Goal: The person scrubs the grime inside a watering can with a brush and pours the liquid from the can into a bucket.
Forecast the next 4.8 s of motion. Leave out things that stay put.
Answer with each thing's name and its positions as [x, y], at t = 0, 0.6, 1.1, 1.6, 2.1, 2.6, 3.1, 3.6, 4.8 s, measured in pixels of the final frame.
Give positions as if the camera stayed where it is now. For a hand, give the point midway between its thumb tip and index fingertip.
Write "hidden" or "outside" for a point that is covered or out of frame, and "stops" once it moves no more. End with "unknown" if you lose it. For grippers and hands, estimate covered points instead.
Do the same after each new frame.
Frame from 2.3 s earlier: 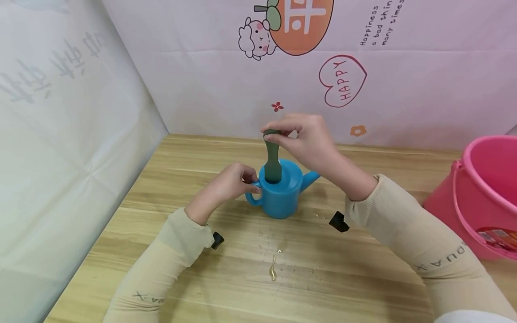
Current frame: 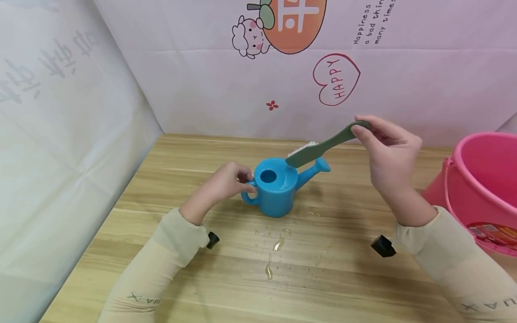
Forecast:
green scrub brush with white bristles: [326, 145] [347, 158] [372, 164] [366, 180] [359, 192] [355, 196] stops
right hand: [360, 121] [376, 159] [396, 177] [383, 198] [376, 207] [373, 222] [367, 230] stops

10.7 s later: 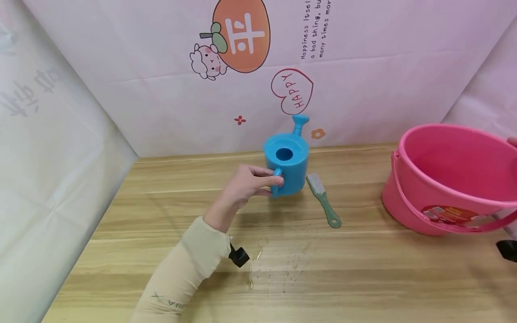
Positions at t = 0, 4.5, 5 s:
blue plastic watering can: [287, 164] [376, 127] [380, 124]
left hand: [286, 179] [402, 158] [406, 158]

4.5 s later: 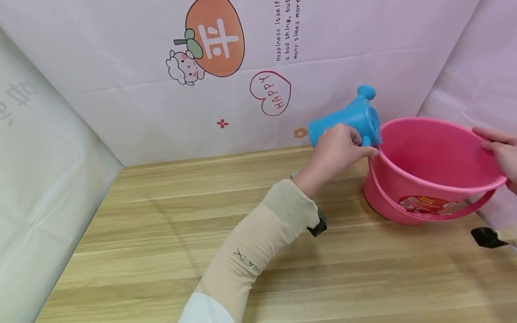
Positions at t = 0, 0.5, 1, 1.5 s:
blue plastic watering can: [347, 125] [350, 122] [354, 120] [359, 119]
left hand: [373, 154] [376, 153] [381, 152] [384, 153]

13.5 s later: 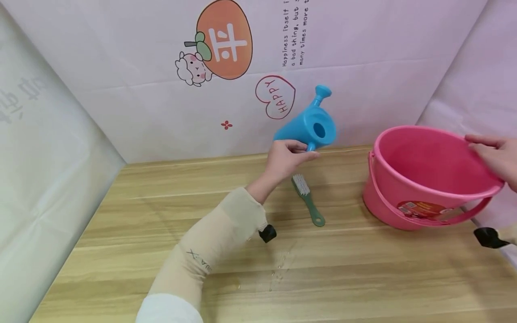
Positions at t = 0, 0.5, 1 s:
blue plastic watering can: [308, 131] [264, 141] [237, 157]
left hand: [320, 153] [274, 157] [242, 171]

